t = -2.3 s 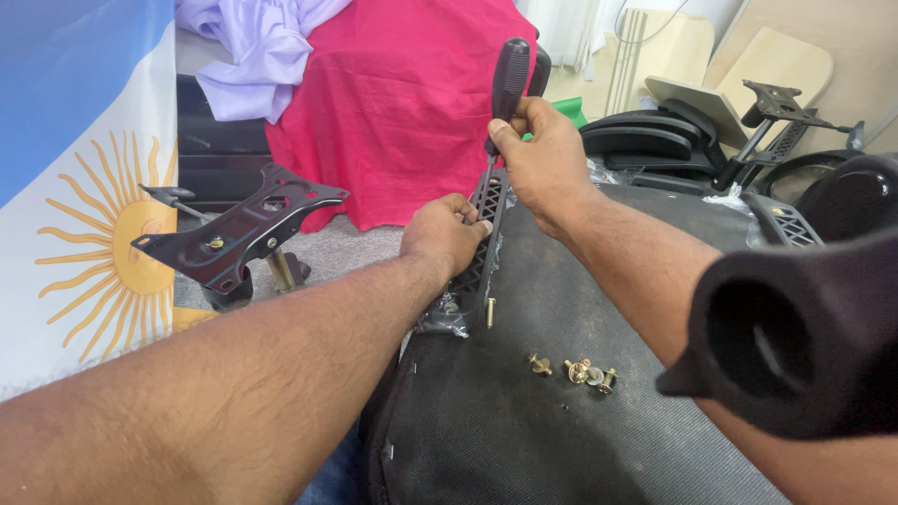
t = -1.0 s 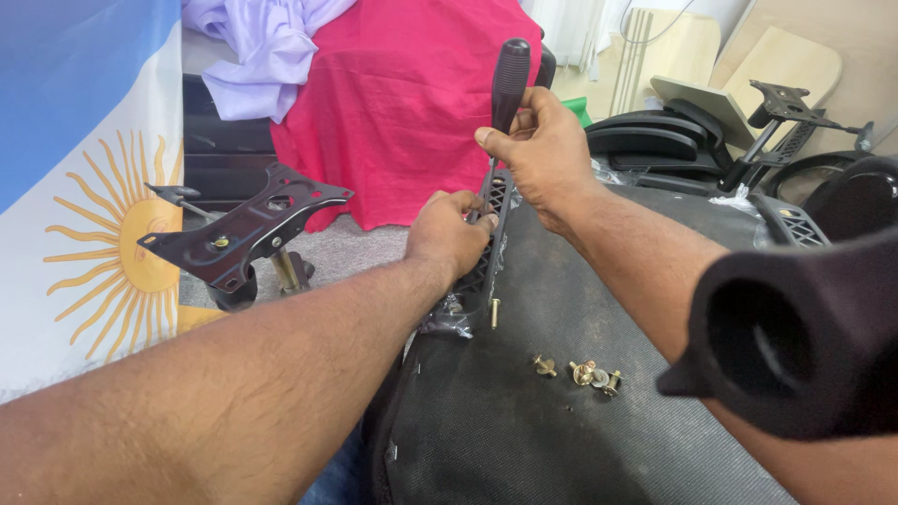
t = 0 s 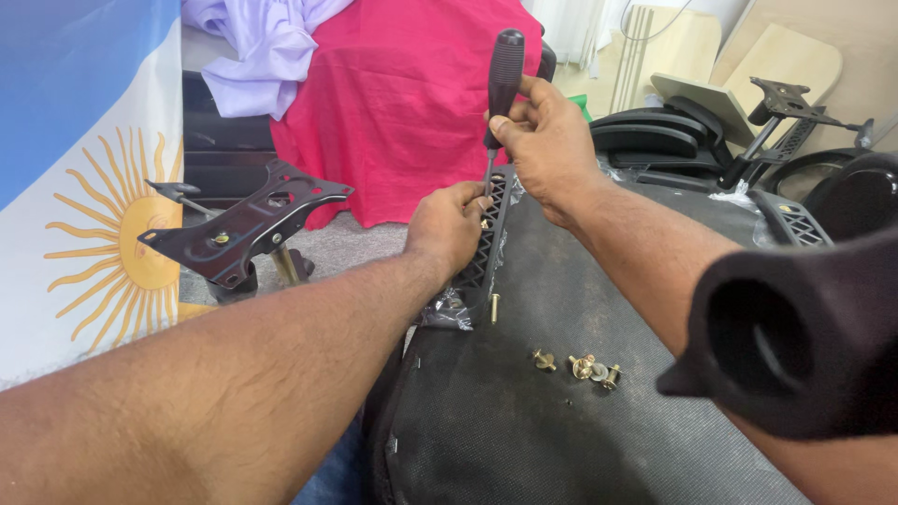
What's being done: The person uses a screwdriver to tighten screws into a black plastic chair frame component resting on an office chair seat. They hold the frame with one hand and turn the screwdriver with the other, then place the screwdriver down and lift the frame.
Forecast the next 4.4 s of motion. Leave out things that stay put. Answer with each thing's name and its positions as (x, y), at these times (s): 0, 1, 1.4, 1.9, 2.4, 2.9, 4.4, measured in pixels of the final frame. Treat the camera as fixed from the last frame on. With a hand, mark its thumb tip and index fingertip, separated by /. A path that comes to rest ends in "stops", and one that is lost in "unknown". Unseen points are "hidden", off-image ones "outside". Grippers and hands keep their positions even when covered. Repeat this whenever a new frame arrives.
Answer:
black-handled screwdriver: (500, 107) (499, 111) (489, 100) (510, 104) (520, 109) (517, 110) (499, 106)
left hand: (488, 200)/(489, 189) (498, 202)/(483, 197) (497, 197)/(479, 186) (493, 191)/(491, 181) (494, 195)/(494, 183) (492, 202)/(486, 190) (487, 228)/(486, 221)
right hand: (490, 120)/(499, 80) (471, 131)/(486, 135) (472, 137)/(482, 136) (481, 128)/(489, 122) (472, 125)/(496, 136) (469, 128)/(496, 121) (479, 130)/(488, 117)

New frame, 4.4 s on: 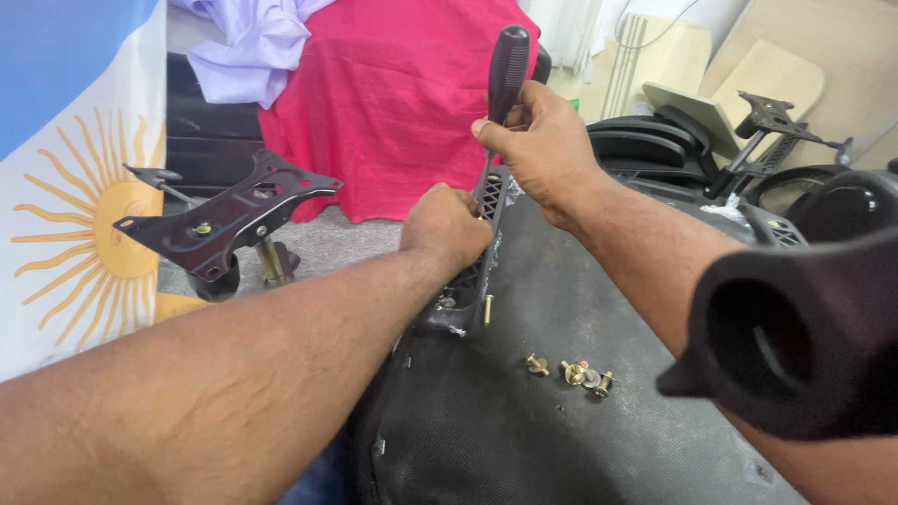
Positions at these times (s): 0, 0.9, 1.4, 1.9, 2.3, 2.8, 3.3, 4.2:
black-handled screwdriver: (500, 107) (506, 102) (488, 98) (486, 103) (498, 106) (472, 108) (501, 107) (550, 130)
left hand: (480, 229)/(478, 222) (489, 228)/(471, 211) (485, 190)/(487, 179) (485, 188)/(485, 170) (489, 195)/(475, 187) (489, 189)/(470, 179) (490, 194)/(478, 182) (487, 221)/(475, 218)
right hand: (479, 129)/(488, 117) (484, 118)/(494, 105) (486, 116)/(490, 81) (472, 136)/(478, 119) (470, 134)/(473, 117) (464, 142)/(472, 128) (471, 134)/(476, 119) (496, 117)/(508, 139)

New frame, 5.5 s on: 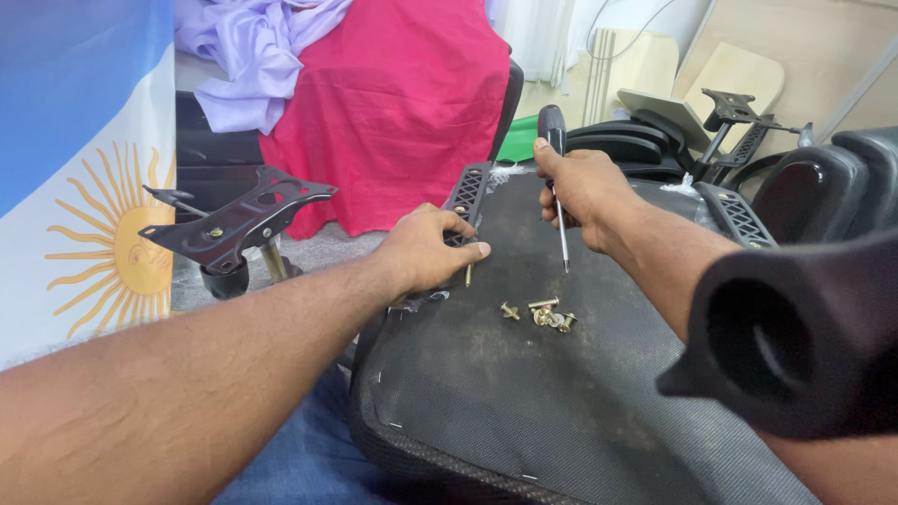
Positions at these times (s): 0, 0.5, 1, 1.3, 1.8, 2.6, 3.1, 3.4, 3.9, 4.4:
black-handled screwdriver: (556, 180) (553, 163) (535, 119) (539, 124) (521, 114) (511, 108) (511, 102) (509, 104) (500, 101) (495, 103)
left hand: (487, 253)/(467, 234) (502, 267)/(456, 229) (501, 234)/(481, 239) (509, 251)/(456, 200) (503, 218)/(468, 176) (501, 216)/(472, 177) (500, 213)/(478, 176) (501, 215)/(478, 179) (499, 215)/(474, 178) (497, 216)/(471, 184)
right hand: (539, 144)/(539, 179) (540, 145)/(537, 166) (522, 113)/(534, 109) (532, 104)/(545, 95) (503, 112)/(513, 105) (503, 88)/(531, 75) (502, 82)/(528, 71) (504, 85)/(524, 75) (483, 85)/(516, 76) (485, 87)/(495, 54)

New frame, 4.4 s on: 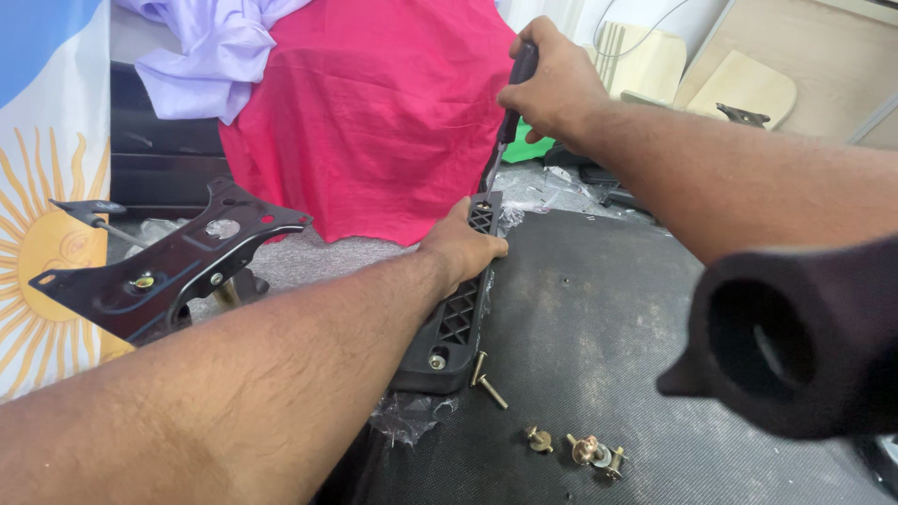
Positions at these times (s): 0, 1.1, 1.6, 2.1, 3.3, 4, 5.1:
left hand: (504, 250)/(474, 202) (514, 267)/(461, 212) (518, 273)/(469, 221) (517, 276)/(455, 216) (509, 272)/(463, 239) (514, 272)/(449, 219) (504, 344)/(419, 270)
right hand: (502, 95)/(518, 53) (511, 22)/(512, 40) (509, 19)/(504, 44) (517, 16)/(523, 47) (528, 15)/(516, 41) (522, 1)/(528, 38) (497, 87)/(527, 101)

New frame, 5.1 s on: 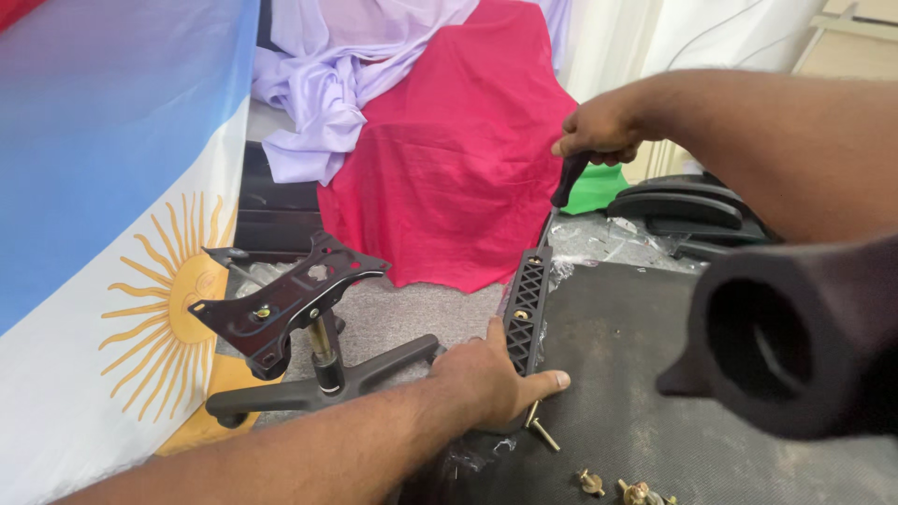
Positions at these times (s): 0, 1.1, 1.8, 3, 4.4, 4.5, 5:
black-handled screwdriver: (565, 185) (557, 179) (563, 176) (573, 176) (561, 180) (562, 174) (568, 167)
left hand: (563, 384)/(482, 313) (527, 381)/(494, 340) (530, 379)/(491, 337) (530, 374)/(500, 371) (576, 179)/(550, 154) (581, 169)/(581, 159) (581, 179)/(565, 163)
right hand: (553, 151)/(581, 160) (532, 122)/(546, 142) (547, 147)/(564, 137) (555, 146)/(595, 153) (565, 139)/(569, 127) (570, 133)/(570, 122) (563, 137)/(578, 125)

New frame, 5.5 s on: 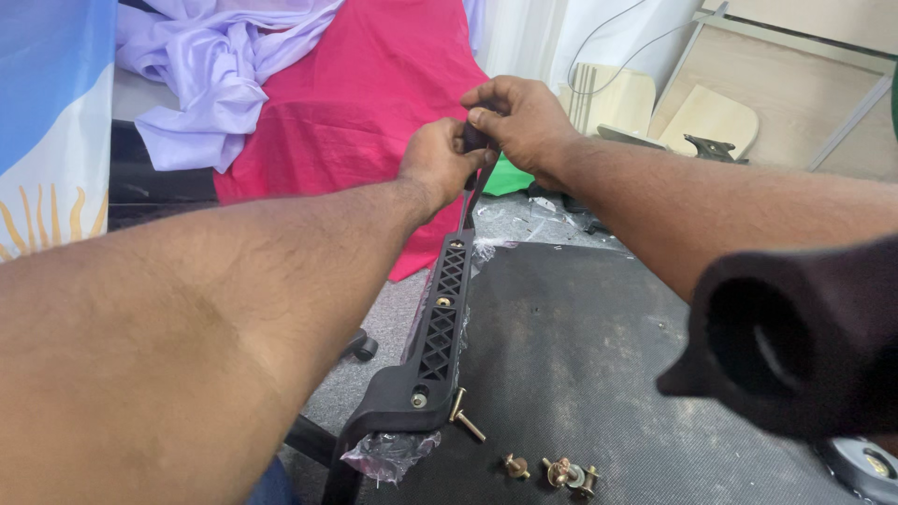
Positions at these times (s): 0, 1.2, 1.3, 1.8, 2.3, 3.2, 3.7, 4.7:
left hand: (492, 160)/(478, 145) (486, 152)/(489, 140) (488, 159)/(480, 144) (501, 162)/(492, 135) (480, 157)/(451, 120) (477, 162)/(483, 142) (482, 177)/(450, 166) (481, 163)/(481, 139)
right hand: (472, 116)/(467, 103) (468, 112)/(465, 91) (473, 113)/(463, 94) (477, 124)/(478, 107) (436, 122)/(450, 102) (459, 100)/(450, 87) (462, 115)/(454, 106) (461, 107)/(455, 91)

